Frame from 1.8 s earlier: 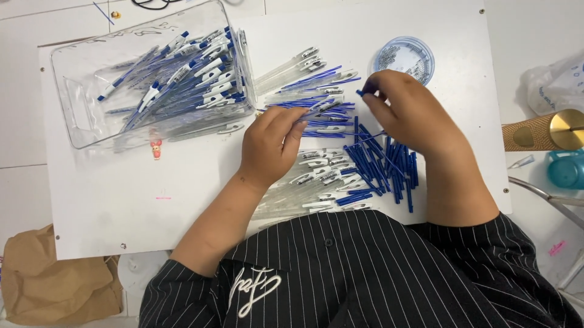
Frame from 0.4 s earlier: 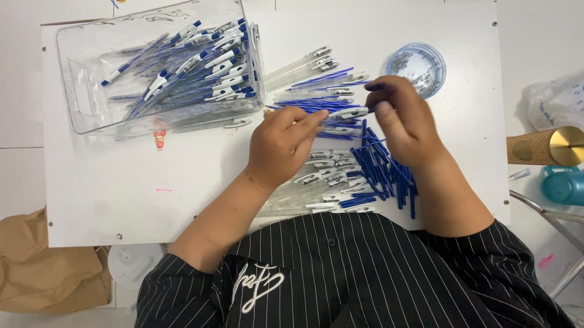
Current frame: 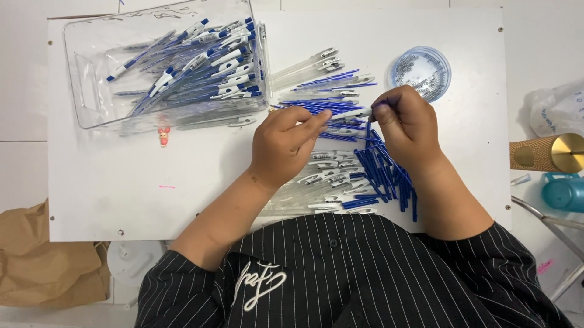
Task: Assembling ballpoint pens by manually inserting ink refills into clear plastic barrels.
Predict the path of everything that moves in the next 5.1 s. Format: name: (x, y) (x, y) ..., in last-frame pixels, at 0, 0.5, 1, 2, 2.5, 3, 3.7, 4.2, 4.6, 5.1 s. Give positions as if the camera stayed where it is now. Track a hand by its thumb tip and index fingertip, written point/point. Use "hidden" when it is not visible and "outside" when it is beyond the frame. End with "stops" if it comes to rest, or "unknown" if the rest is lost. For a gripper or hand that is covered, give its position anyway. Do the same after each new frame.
clear pen barrel with white clip: (334, 118) (335, 121) (278, 72) hidden hidden hidden hidden hidden hidden hidden
clear pen barrel with white clip: hidden hidden (303, 153) (314, 145) (328, 113) (333, 100) (338, 116) stops
left hand: (322, 124)/(332, 110) (321, 125)/(332, 113) (250, 90)/(267, 67) (283, 149)/(290, 145) (305, 123)/(309, 114) (310, 115)/(314, 105) (323, 123)/(323, 113) stops
right hand: (382, 102)/(377, 110) (383, 99)/(372, 120) (438, 72)/(419, 65) (411, 83)/(413, 77) (422, 70)/(419, 65) (435, 61)/(430, 53) (433, 58)/(433, 53) (422, 79)/(426, 70) (417, 82)/(419, 79) (417, 82)/(419, 75)

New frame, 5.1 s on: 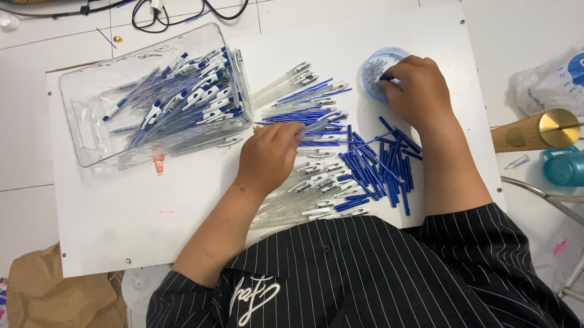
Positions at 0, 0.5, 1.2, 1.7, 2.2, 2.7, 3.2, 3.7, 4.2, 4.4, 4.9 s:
clear pen barrel with white clip: (308, 128) (309, 123) (309, 123) (292, 105) (296, 107) (300, 115) (308, 122) stops
thin blue ink refill: hidden hidden hidden hidden (322, 117) (386, 85) (400, 77) (399, 77) hidden hidden hidden
blue plastic pen plunger: (388, 127) (388, 127) (388, 127) (388, 127) (388, 127) (388, 127) (388, 127) (388, 127) (387, 127) (386, 127) (373, 91)
left hand: (299, 136)/(300, 127) (293, 131)/(297, 122) (294, 132)/(300, 125) (277, 124)/(282, 118) (281, 125)/(285, 117) (288, 130)/(290, 120) (295, 133)/(296, 124) stops
right hand: (387, 83)/(388, 76) (361, 102)/(354, 98) (357, 104)/(349, 96) (352, 127)/(345, 116) (354, 123)/(346, 115) (432, 67)/(432, 61) (450, 59)/(448, 53) (451, 59)/(450, 53) (362, 122)/(359, 107) (390, 127)/(396, 115) (367, 98)/(365, 90)

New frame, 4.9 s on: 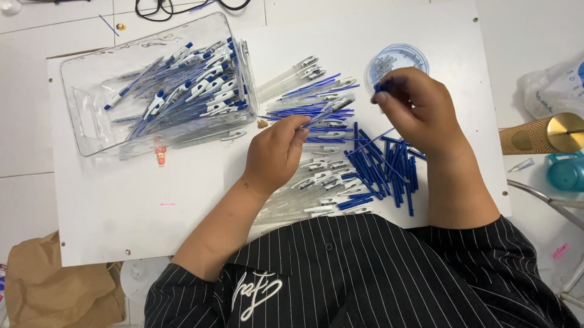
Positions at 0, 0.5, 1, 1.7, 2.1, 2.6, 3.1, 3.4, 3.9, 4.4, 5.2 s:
clear pen barrel with white clip: (318, 118) (323, 119) (322, 117) (319, 118) (321, 118) (188, 66) hidden hidden hidden hidden hidden
blue plastic pen plunger: (383, 87) (367, 101) hidden hidden hidden hidden hidden hidden hidden hidden hidden
clear pen barrel with white clip: hidden hidden hidden hidden hidden hidden hidden hidden (313, 144) (315, 130) (312, 119)
left hand: (303, 131)/(306, 120) (304, 131)/(309, 122) (304, 129)/(309, 121) (301, 130)/(305, 128) (304, 131)/(308, 130) (181, 89)/(180, 66) (290, 122)/(293, 122) (302, 142)/(304, 139) (314, 148)/(311, 135) (311, 134)/(312, 131) (303, 124)/(309, 116)
right hand: (378, 93)/(377, 85) (367, 98)/(365, 97) (366, 95)/(347, 75) (361, 93)/(359, 105) (362, 87)/(355, 113) (437, 52)/(427, 39) (338, 133)/(331, 113) (392, 62)/(397, 62) (420, 51)/(419, 49) (408, 65)/(409, 62) (350, 104)/(347, 103)

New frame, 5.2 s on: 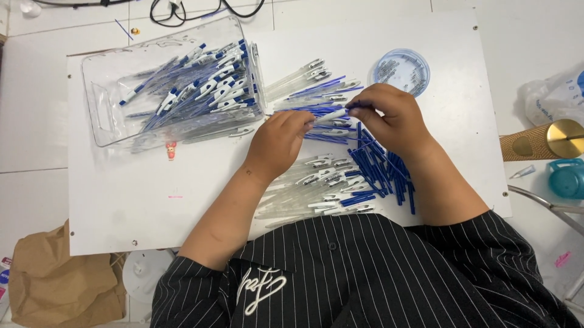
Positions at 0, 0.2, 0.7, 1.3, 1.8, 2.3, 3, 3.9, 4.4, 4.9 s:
clear pen barrel with white clip: (315, 120) (316, 122) (298, 105) (298, 106) (302, 110) (306, 113) (309, 116) (312, 121) stops
thin blue ink refill: hidden hidden hidden (344, 90) (377, 89) (378, 91) hidden hidden hidden hidden
blue plastic pen plunger: hidden hidden hidden hidden hidden hidden hidden (370, 93) (354, 100) hidden
left hand: (306, 124)/(312, 117) (308, 125)/(315, 119) (298, 114)/(297, 102) (296, 116)/(296, 104) (301, 118)/(301, 108) (304, 120)/(304, 113) (304, 123)/(305, 114) (310, 128)/(311, 117) (307, 126)/(312, 117) (306, 130)/(308, 121)
right hand: (352, 106)/(350, 105) (350, 109)/(345, 105) (344, 111)/(336, 102) (381, 91)/(375, 89) (421, 82)/(413, 84) (416, 85)/(407, 84) (377, 137)/(376, 127) (384, 88)/(385, 76) (357, 97)/(360, 90) (347, 106)/(340, 107)

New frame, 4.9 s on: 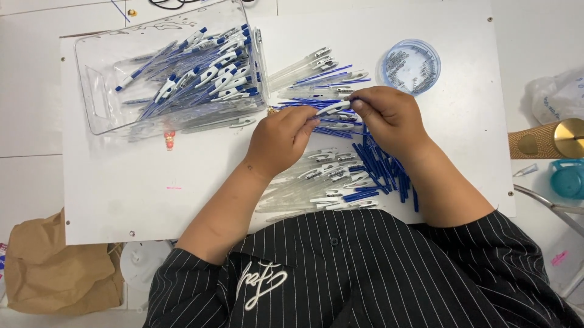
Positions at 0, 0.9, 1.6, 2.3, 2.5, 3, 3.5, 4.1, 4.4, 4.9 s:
clear pen barrel with white clip: (318, 114) (327, 119) (329, 121) hidden hidden hidden hidden hidden hidden hidden
clear pen barrel with white clip: hidden hidden hidden hidden hidden hidden hidden (316, 145) (323, 121) (322, 117)
left hand: (313, 122)/(316, 113) (321, 127)/(322, 120) (322, 127)/(320, 122) (211, 76)/(214, 59) (255, 87)/(262, 70) (323, 143)/(312, 144) (319, 155)/(313, 148) (315, 147)/(321, 139) (319, 135)/(326, 119) (312, 123)/(326, 110)
right hand: (357, 98)/(349, 99) (366, 95)/(362, 133) (369, 94)/(364, 109) (416, 52)/(410, 50) (420, 53)/(419, 51) (409, 71)/(410, 65) (411, 68)/(410, 65) (409, 78)/(410, 73) (407, 65)/(410, 54) (356, 111)/(353, 106)

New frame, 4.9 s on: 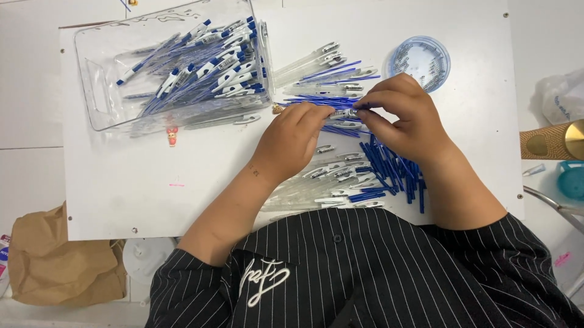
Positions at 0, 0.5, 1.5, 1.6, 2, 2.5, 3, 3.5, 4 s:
clear pen barrel with white clip: (327, 115) (321, 106) (311, 111) (311, 112) (318, 110) (320, 124) (328, 123) (330, 125) (324, 116)
thin blue ink refill: hidden hidden hidden hidden (342, 92) (348, 113) (401, 94) (411, 88) hidden
left hand: (317, 121)/(331, 108) (311, 113)/(322, 98) (299, 117)/(311, 108) (299, 118)/(309, 111) (318, 114)/(322, 108) (332, 128)/(333, 124) (330, 129)/(339, 112) (333, 130)/(342, 114) (329, 123)/(335, 103)
right hand: (361, 109)/(359, 104) (353, 112)/(356, 95) (364, 98)/(361, 91) (364, 98)/(361, 90) (363, 97)/(362, 90) (339, 129)/(341, 121) (398, 98)/(400, 90) (411, 89)/(413, 83) (369, 102)/(372, 80)

